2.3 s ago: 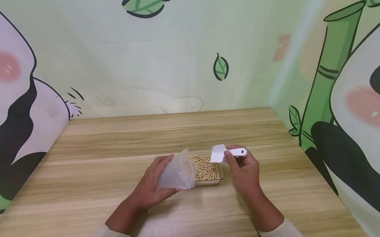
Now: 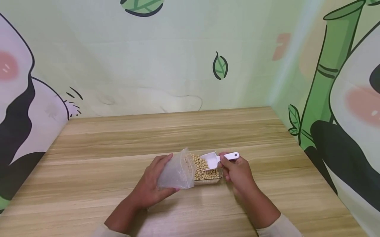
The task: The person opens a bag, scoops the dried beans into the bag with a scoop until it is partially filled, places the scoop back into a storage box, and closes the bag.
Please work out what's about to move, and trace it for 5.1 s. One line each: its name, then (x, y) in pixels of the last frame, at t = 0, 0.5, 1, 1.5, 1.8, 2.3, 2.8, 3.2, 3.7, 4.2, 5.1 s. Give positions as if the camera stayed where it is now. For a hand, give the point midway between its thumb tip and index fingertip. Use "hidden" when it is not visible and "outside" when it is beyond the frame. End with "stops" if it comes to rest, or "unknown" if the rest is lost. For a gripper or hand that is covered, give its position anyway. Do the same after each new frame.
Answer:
white plastic scoop: (216, 160) (216, 161) (215, 159) (217, 157) (217, 155) (215, 156) (211, 158) (211, 158) (217, 155) (223, 156) (216, 164)
right hand: (215, 153) (217, 153) (219, 152) (221, 150) (222, 147) (219, 148) (214, 152) (213, 152) (221, 147) (221, 149) (213, 155)

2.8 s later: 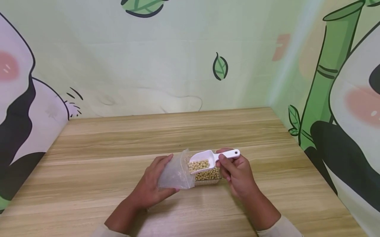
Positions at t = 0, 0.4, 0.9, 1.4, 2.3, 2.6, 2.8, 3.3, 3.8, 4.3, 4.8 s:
white plastic scoop: (211, 159) (211, 159) (217, 155) (223, 156) (216, 164) (217, 164) (216, 165) (216, 165) (216, 165) (215, 164) (216, 161)
right hand: (214, 152) (213, 152) (221, 147) (221, 150) (214, 155) (214, 154) (214, 155) (215, 156) (217, 156) (217, 155) (220, 152)

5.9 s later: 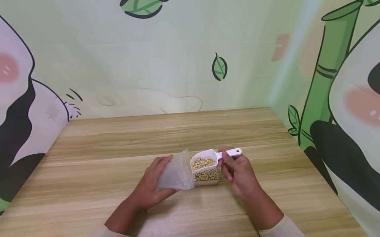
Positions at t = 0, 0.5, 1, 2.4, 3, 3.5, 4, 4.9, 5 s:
right hand: (216, 149) (214, 151) (216, 150) (213, 155) (208, 161) (210, 158) (213, 155) (217, 155) (218, 155)

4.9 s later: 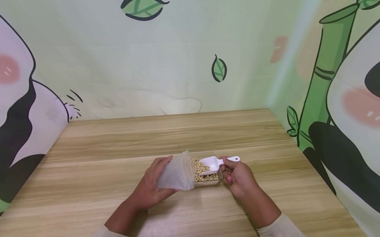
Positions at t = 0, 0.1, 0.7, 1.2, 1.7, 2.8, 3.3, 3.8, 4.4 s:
white plastic scoop: (215, 164) (215, 164) (216, 162) (216, 159) (215, 158) (210, 159) (208, 161) (213, 158) (216, 160)

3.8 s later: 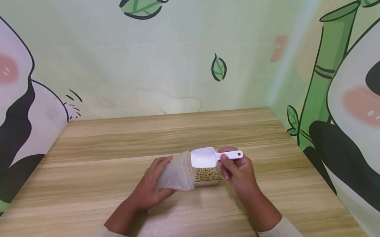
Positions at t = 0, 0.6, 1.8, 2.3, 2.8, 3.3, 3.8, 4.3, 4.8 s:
white plastic scoop: (213, 157) (216, 160) (214, 165) (215, 166) (215, 165) (215, 165) (214, 162) (218, 158) (217, 158)
right hand: (215, 151) (215, 154) (211, 158) (213, 157) (216, 157) (217, 156) (219, 154) (223, 149) (221, 149)

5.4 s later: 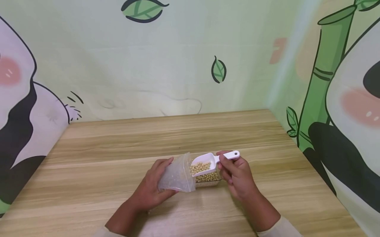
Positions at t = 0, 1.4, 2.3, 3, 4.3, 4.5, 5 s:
white plastic scoop: (211, 161) (218, 158) (216, 166) stops
right hand: (214, 153) (217, 153) (209, 164) (213, 159) (213, 160) (215, 160) (217, 159)

